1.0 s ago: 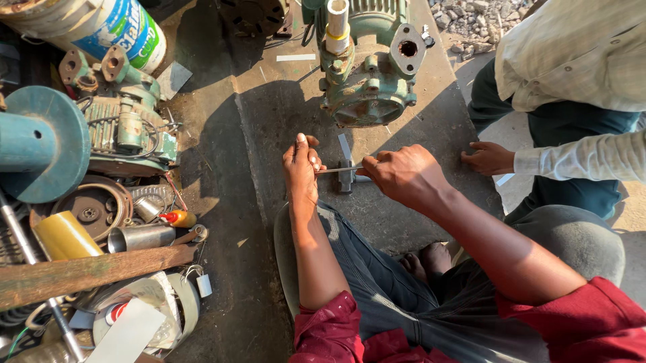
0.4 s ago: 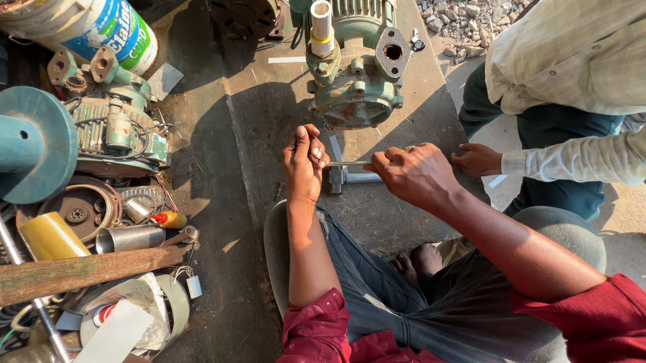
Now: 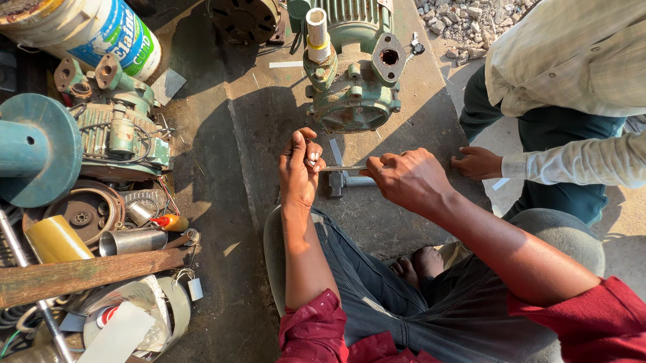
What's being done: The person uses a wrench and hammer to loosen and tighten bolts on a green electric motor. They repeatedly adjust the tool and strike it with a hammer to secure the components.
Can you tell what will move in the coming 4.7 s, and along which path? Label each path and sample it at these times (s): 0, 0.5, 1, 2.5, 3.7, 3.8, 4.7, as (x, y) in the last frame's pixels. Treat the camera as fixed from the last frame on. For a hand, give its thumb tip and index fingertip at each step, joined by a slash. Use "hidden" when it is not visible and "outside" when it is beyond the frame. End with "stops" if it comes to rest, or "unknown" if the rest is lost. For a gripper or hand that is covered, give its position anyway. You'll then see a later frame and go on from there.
steel ring wrench: (359, 168) (339, 142) (301, 160) (320, 135) (435, 115) stops
long rusty bolt: (313, 157) (282, 115) (236, 140) hidden (296, 140) (296, 140) hidden
left hand: (297, 134)/(312, 138) (252, 146)/(259, 126) (244, 154)/(249, 139) (256, 148)/(264, 134) (396, 134)/(392, 129) (401, 127)/(394, 122) (395, 119)/(369, 80)
right hand: (372, 173)/(381, 169) (357, 156)/(363, 144) (343, 167)/(328, 148) (337, 145)/(343, 156) (451, 117)/(465, 116) (452, 118)/(466, 118) (438, 120)/(468, 118)

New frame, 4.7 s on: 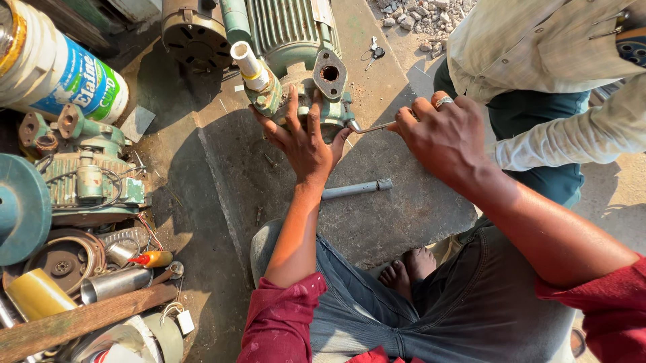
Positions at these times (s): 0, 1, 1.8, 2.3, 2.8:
steel ring wrench: (386, 125) (396, 107) (360, 66) (352, 77) (343, 88)
hammer with metal pipe handle: (343, 191) (343, 191) (336, 191) (359, 174) (385, 143)
left hand: (355, 129)/(318, 97) (358, 120)/(326, 100) (372, 110)/(360, 90) (368, 109)/(359, 99) (362, 111)/(352, 106)
right hand: (389, 128)/(417, 123) (410, 98)/(411, 93) (345, 206)/(340, 183) (355, 181)/(365, 171) (374, 149)/(380, 133)

